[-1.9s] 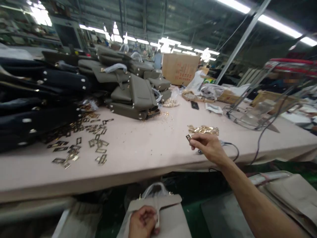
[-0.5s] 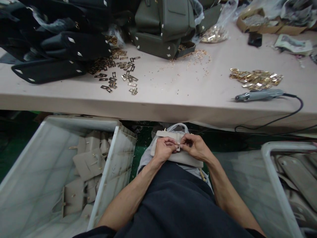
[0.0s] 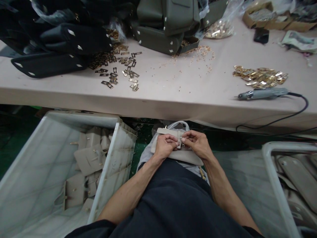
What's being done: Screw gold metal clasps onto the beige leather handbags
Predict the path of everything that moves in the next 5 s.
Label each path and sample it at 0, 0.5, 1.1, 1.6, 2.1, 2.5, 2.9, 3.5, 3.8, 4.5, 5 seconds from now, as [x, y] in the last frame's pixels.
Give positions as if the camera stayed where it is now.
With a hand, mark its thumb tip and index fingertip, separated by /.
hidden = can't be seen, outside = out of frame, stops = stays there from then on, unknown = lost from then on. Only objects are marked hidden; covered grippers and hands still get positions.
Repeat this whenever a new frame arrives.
beige leather handbag: [181, 149] [180, 150] [179, 147] [180, 142] [181, 144] [182, 146] [180, 147] [181, 146] [178, 149] stops
dark gold rectangular clasp plate: [179, 143] [180, 143] [165, 92] [146, 83] stops
shiny gold clasp plate: hidden hidden hidden hidden hidden [254, 69] [232, 86] [205, 114] [180, 143] [177, 146] [178, 145]
right hand: [181, 140]/[183, 138] [181, 138]/[183, 136] [162, 75]/[164, 78] [232, 76]/[231, 74] unknown

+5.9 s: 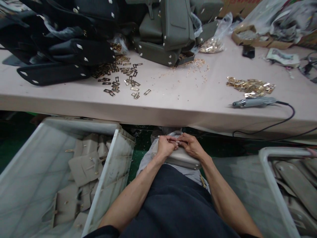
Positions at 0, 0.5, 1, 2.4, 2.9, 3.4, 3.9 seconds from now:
beige leather handbag: [179, 153] [180, 153] [180, 152] [175, 158] [175, 159] [176, 160] [173, 161]
left hand: [178, 144]/[179, 141] [177, 137]/[180, 136] [176, 135]/[179, 135] [174, 146]/[173, 144] [176, 145]/[172, 143] [179, 147]/[177, 147] [174, 145]/[175, 145]
right hand: [180, 142]/[175, 142] [180, 137]/[179, 142] [180, 133]/[181, 141] [173, 139]/[174, 146] [173, 139]/[176, 145] [174, 139]/[175, 144] [169, 138]/[173, 143]

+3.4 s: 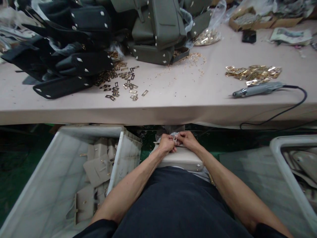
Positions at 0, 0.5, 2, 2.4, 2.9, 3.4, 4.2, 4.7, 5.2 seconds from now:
beige leather handbag: [178, 155] [175, 156] [174, 155] [174, 152] [168, 155] [171, 154] [175, 153] stops
dark gold rectangular clasp plate: [145, 93] [145, 93] [145, 93] [145, 93] [144, 93] [161, 117] [172, 135] stops
left hand: [180, 143]/[178, 143] [175, 141]/[175, 141] [172, 138]/[173, 137] [171, 138]/[170, 135] [167, 139]/[167, 138] unknown
right hand: [174, 135]/[176, 140] [169, 134]/[173, 139] [169, 132]/[174, 140] [152, 114]/[153, 115] [140, 92]/[135, 91] [150, 117]/[152, 116] [170, 131]/[171, 131] stops

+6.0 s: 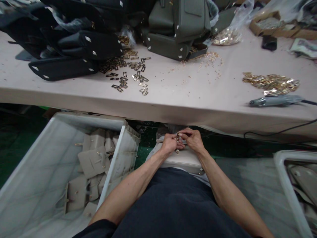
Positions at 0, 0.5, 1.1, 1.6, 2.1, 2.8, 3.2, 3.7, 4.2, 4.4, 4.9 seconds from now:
gray corded electric screwdriver: [275, 101] [275, 101] [275, 101] [277, 99] [300, 94] [235, 72] [223, 75] [220, 75] stops
left hand: [182, 140]/[182, 140] [182, 141]/[182, 142] [186, 134]/[183, 142] [185, 136]/[182, 142] [182, 137]/[182, 144] [179, 137]/[180, 143] [180, 133]/[178, 142] stops
right hand: [180, 134]/[179, 133] [180, 135]/[177, 133] [183, 134]/[179, 132] [282, 89]/[299, 98] [301, 86]/[306, 87] [242, 54]/[241, 58] [230, 57]/[227, 63] [227, 57]/[223, 64] [228, 57]/[223, 63] [229, 56]/[224, 63] [231, 55]/[223, 64]

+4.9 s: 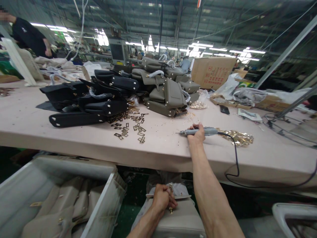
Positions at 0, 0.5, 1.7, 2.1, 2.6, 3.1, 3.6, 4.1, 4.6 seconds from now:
beige leather handbag: [174, 216] [174, 215] [178, 219] [177, 220] [176, 222] [175, 222] [175, 226] [174, 225] [174, 221]
gray corded electric screwdriver: [199, 132] [198, 131] [199, 181] [198, 181] [186, 182] [183, 179] [181, 183] [209, 158] [218, 139]
left hand: [174, 185]/[173, 195] [173, 187]/[173, 196] [177, 190]/[178, 199] [176, 192]/[177, 200] [176, 194]/[178, 203] [176, 195]/[178, 203] [177, 196]/[178, 207] [173, 190]/[174, 200] [174, 187]/[174, 195]
right hand: [201, 122]/[198, 127] [201, 122]/[198, 127] [191, 172]/[191, 177] [188, 172]/[189, 176] [172, 179]/[176, 183] [169, 179]/[174, 184] [167, 197]/[172, 189] [200, 146]/[202, 152] [223, 125]/[216, 131]

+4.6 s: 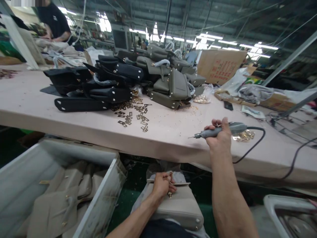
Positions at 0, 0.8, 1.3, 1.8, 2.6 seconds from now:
gray corded electric screwdriver: [221, 130] [199, 123] stops
right hand: [226, 117]/[219, 123] [204, 113]/[201, 117] [202, 113]/[199, 117] [200, 113]/[198, 117] [202, 113]/[200, 117]

